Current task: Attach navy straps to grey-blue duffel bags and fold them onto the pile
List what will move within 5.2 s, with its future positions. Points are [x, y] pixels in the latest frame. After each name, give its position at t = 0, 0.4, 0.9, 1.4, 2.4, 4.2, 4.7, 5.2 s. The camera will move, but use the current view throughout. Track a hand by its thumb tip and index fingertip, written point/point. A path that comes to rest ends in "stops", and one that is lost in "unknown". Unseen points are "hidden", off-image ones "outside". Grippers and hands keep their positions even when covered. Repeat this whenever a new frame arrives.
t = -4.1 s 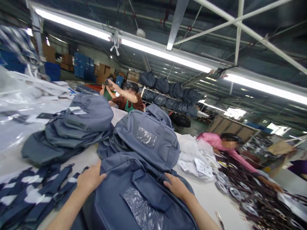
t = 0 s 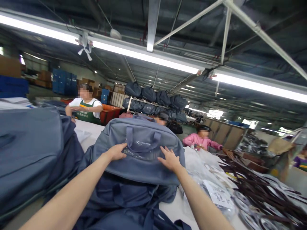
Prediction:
grey-blue duffel bag: [139, 152] [134, 164] [132, 184] [138, 163] [128, 162] [110, 186] stops
left hand: [125, 155]/[128, 144] [105, 148]/[109, 140] [71, 188]/[98, 171] unknown
right hand: [160, 159]/[161, 147] [172, 160]/[171, 154] [179, 203]/[168, 186] [196, 120]/[196, 116] [146, 167]/[148, 153] unknown

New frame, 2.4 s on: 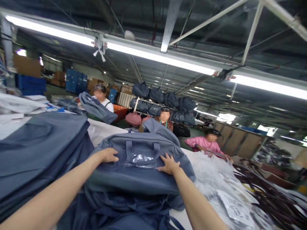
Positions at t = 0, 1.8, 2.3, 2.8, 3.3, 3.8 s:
grey-blue duffel bag: [140, 163] [134, 191] stops

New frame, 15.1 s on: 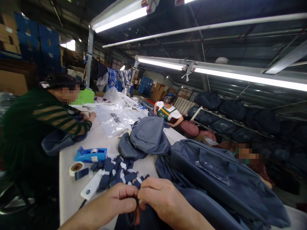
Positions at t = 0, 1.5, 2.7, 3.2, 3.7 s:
grey-blue duffel bag: [185, 214] [172, 212] [190, 229] [194, 224] outside
navy shoulder strap: [132, 216] [140, 204] [129, 218] [124, 209] outside
left hand: [141, 209]/[143, 214] [143, 202]/[138, 218] [127, 203]/[139, 187] unknown

